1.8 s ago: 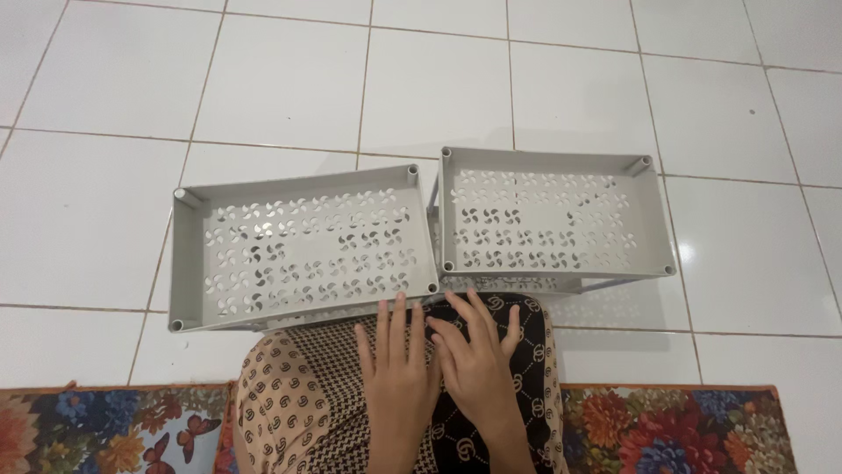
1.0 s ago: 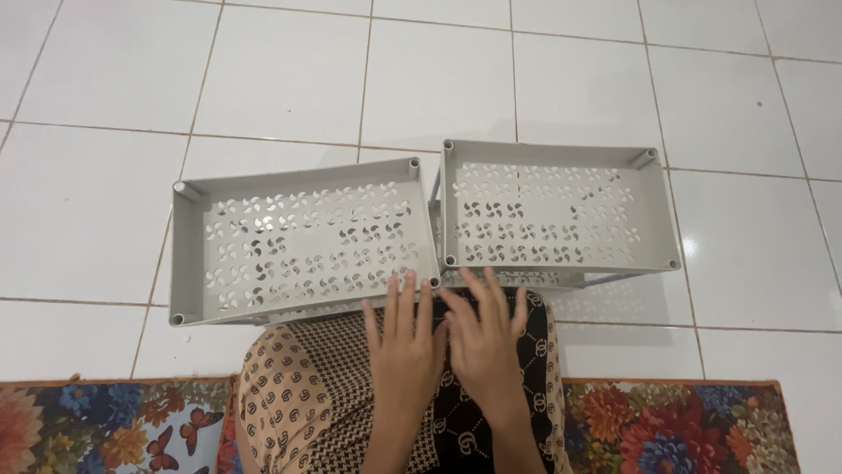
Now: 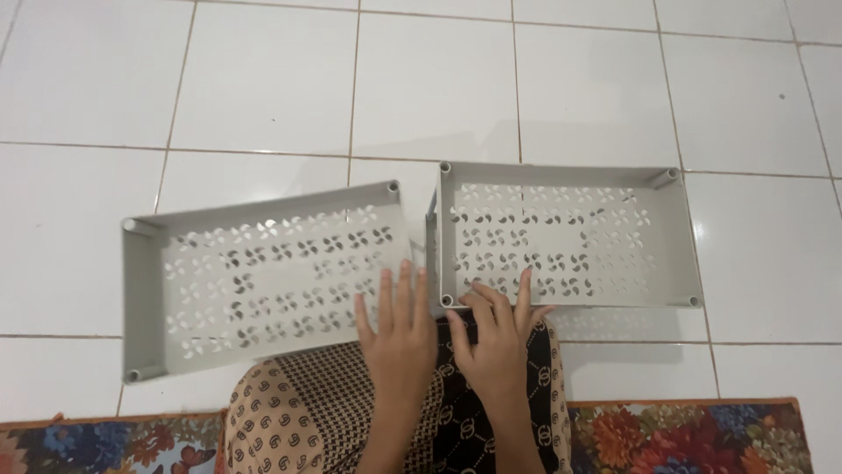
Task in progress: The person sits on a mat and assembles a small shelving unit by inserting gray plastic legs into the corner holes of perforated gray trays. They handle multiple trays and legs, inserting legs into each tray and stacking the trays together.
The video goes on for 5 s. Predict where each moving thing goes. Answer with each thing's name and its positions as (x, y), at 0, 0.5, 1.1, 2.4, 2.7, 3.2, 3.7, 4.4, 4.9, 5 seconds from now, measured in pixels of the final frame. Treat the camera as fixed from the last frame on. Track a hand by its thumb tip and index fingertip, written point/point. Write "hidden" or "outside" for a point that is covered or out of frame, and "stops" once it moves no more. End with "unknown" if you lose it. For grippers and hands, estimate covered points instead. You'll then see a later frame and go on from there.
gray two-tier perforated tray rack: (270, 283) (144, 283) (101, 294) stops
gray two-tier perforated tray rack: (562, 238) (463, 233) (406, 254) (393, 275) (395, 264) (415, 222) (422, 220) (424, 233) stops
left hand: (426, 305)/(418, 270) (291, 323)/(286, 290) (314, 335)/(319, 323) (332, 387)/(364, 363) (339, 383)/(370, 362) (358, 325)/(384, 319) (383, 315)/(401, 304) (281, 356)/(257, 338) (204, 351)/(196, 328) (198, 346)/(180, 320)
right hand: (453, 313)/(464, 301) (416, 343)/(439, 349) (342, 343)/(338, 313) (346, 407)/(357, 395) (349, 394)/(366, 391) (370, 339)/(383, 336) (365, 340)/(365, 313) (239, 401)/(247, 327) (186, 390)/(196, 328) (185, 384)/(192, 322)

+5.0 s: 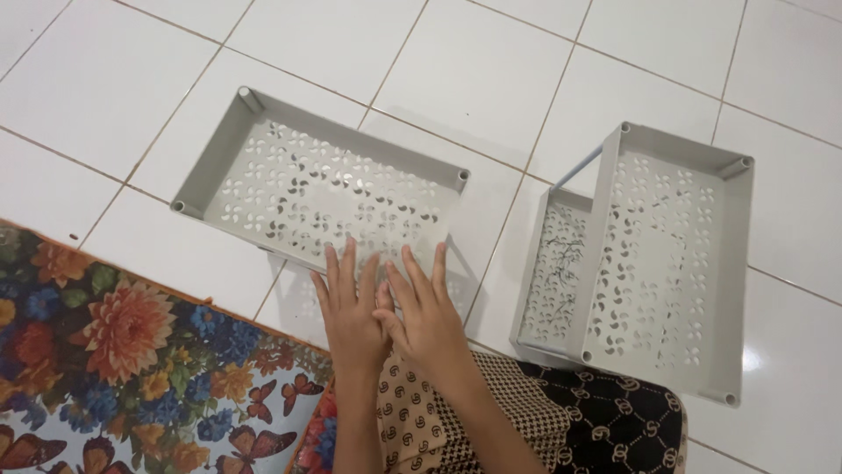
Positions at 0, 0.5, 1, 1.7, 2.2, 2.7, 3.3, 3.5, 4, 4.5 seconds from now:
gray two-tier perforated tray rack: (662, 263) (662, 263) (642, 278) (614, 267) (612, 271) (581, 231) (608, 238) (608, 236) (631, 240) (619, 259)
left hand: (384, 284)/(375, 256) (589, 356)/(599, 329) (541, 371)/(540, 352) (491, 347)/(504, 336) (485, 336)/(496, 332) (576, 347)/(568, 321) (615, 375)/(610, 352) (614, 379)/(607, 357) (563, 353)/(567, 328) (546, 363)/(560, 333)
right hand: (373, 313)/(391, 262) (613, 343)/(610, 313) (549, 380)/(553, 361) (529, 362)/(534, 360) (529, 366)/(533, 359) (568, 354)/(559, 336) (560, 355)/(547, 356) (557, 357)/(547, 355) (652, 323)/(662, 295) (580, 321)/(642, 304)

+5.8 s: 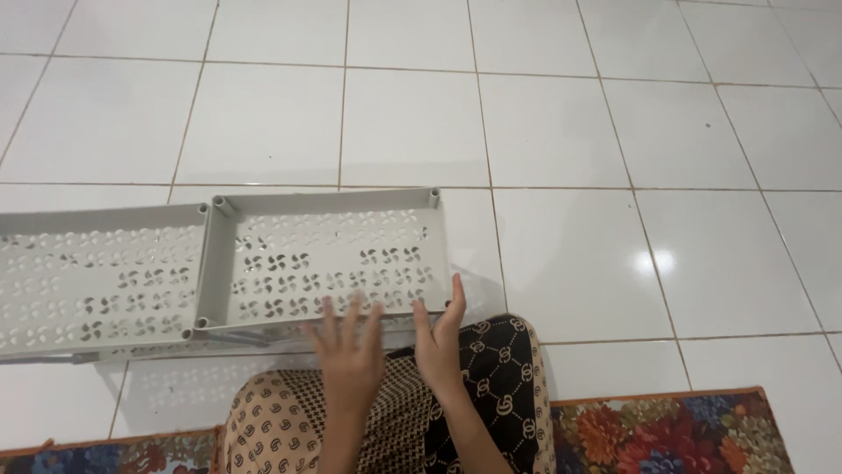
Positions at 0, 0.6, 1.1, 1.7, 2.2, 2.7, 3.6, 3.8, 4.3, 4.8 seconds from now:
gray two-tier perforated tray rack: (326, 263) (300, 264) (308, 251) (328, 238) (321, 226) (324, 235) (325, 229) (341, 217) (355, 239) (343, 251)
left hand: (375, 328)/(376, 305) (423, 314)/(417, 302) (432, 307)/(420, 299) (397, 336)/(395, 332) (370, 333)/(377, 301) (396, 328)/(390, 308) (405, 310)/(402, 303) (385, 323)/(384, 318) (373, 345)/(374, 319) (335, 339)/(342, 328)
right hand: (420, 302)/(457, 276) (415, 316)/(405, 305) (418, 311)/(407, 311) (392, 339)/(385, 316) (438, 272)/(439, 255) (412, 308)/(413, 291) (408, 308)/(398, 302) (406, 317)/(385, 310) (396, 296)/(395, 287) (431, 260)/(451, 258)

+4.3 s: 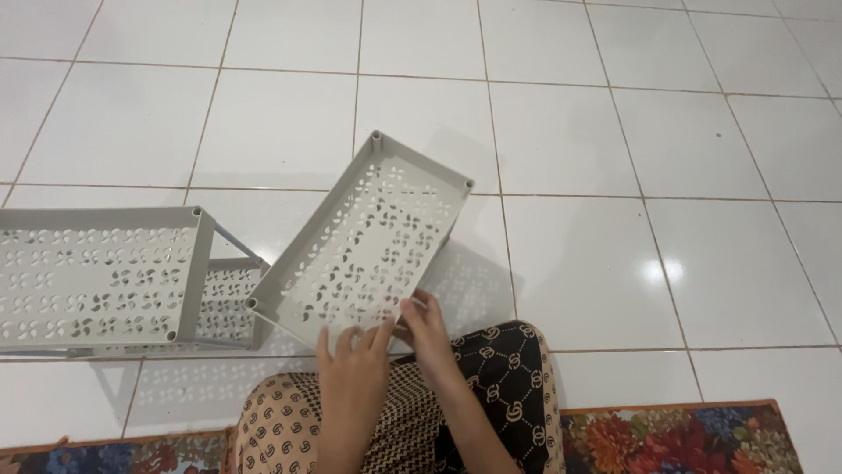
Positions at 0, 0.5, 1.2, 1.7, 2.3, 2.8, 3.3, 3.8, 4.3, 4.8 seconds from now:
gray two-tier perforated tray rack: (366, 245) (354, 257) (327, 275) (320, 276) (313, 278) (323, 266) (355, 233) (337, 254) (350, 257) (351, 250)
left hand: (382, 351)/(383, 325) (345, 344)/(352, 333) (415, 325)/(409, 304) (456, 311)/(440, 302) (447, 313)/(434, 305) (444, 324)/(437, 318) (396, 342)/(394, 327) (450, 307)/(433, 303) (456, 323)/(440, 317) (451, 318)/(441, 311)
right hand: (405, 302)/(404, 293) (440, 267)/(460, 265) (466, 319)/(459, 304) (442, 310)/(426, 305) (441, 315)/(421, 305) (442, 329)/(422, 311) (463, 300)/(472, 282) (434, 315)/(428, 304) (439, 327)/(433, 325) (438, 322)/(436, 329)

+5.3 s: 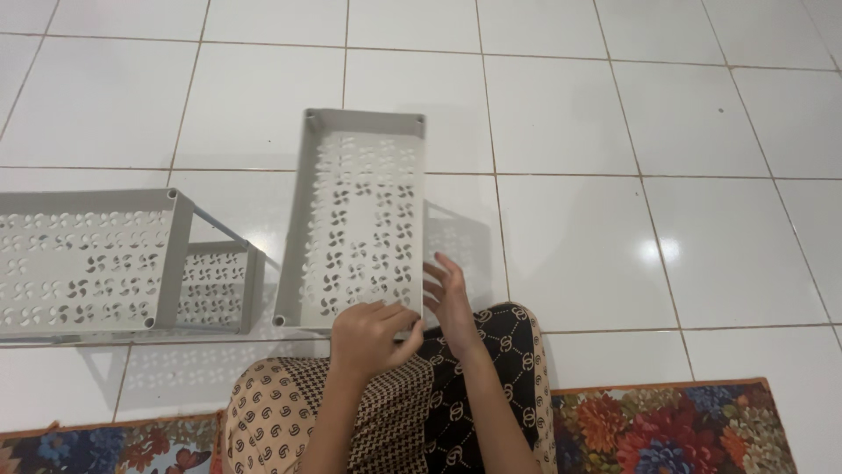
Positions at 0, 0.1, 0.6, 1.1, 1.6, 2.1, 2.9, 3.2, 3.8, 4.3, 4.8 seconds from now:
gray two-tier perforated tray rack: (358, 221) (364, 221) (360, 229) (363, 232) (346, 240) (331, 239) (315, 235) (319, 232) (312, 246) (310, 249) (308, 252)
left hand: (419, 318)/(412, 323) (419, 328)/(404, 331) (364, 344)/(370, 315) (342, 316)/(340, 286) (344, 303)/(347, 266) (396, 303)/(401, 284) (428, 310)/(418, 301) (433, 305)/(421, 298) (435, 309)/(415, 313) (429, 299)/(416, 322) (424, 302)/(413, 326)
right hand: (453, 279)/(438, 254) (446, 258)/(448, 237) (395, 276)/(443, 248) (451, 254)/(484, 260) (436, 290)/(443, 279) (465, 287)/(459, 272) (422, 309)/(411, 288) (429, 305)/(417, 285) (395, 324)/(395, 318) (390, 315)/(399, 305) (387, 319)/(396, 307)

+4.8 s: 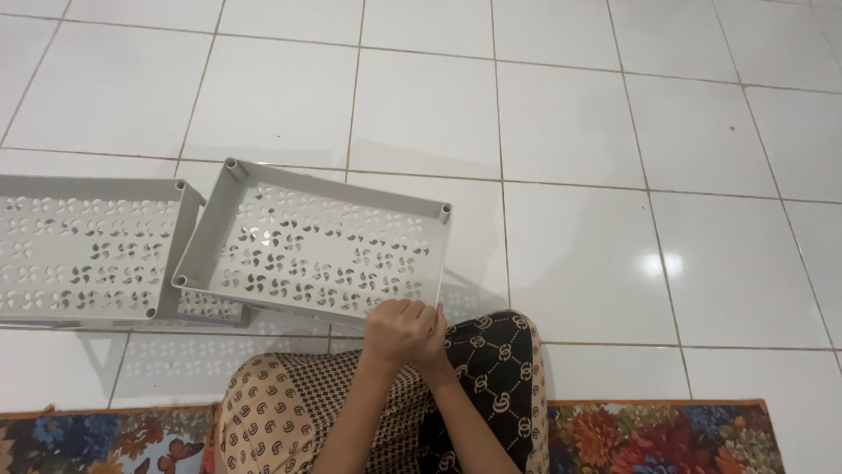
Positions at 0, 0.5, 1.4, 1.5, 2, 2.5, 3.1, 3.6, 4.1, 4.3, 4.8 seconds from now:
gray two-tier perforated tray rack: (321, 248) (326, 236) (342, 215) (338, 218) (351, 226) (389, 224) (366, 223) (358, 268) (319, 256) (325, 259) (316, 263)
left hand: (434, 304)/(421, 327) (429, 307)/(411, 328) (403, 313)/(388, 301) (427, 309)/(400, 311) (436, 303)/(407, 326) (394, 335)/(386, 331) (361, 313)/(369, 289) (413, 316)/(413, 309) (441, 333)/(420, 315) (454, 327)/(436, 320) (442, 325)/(431, 324)
right hand: (394, 318)/(403, 307) (390, 335)/(398, 315) (412, 302)/(403, 289) (410, 316)/(400, 302) (427, 313)/(401, 319) (422, 338)/(404, 313) (443, 237)/(484, 219) (485, 295)/(505, 286) (429, 319)/(420, 314) (431, 320)/(423, 311) (413, 327)/(418, 320)

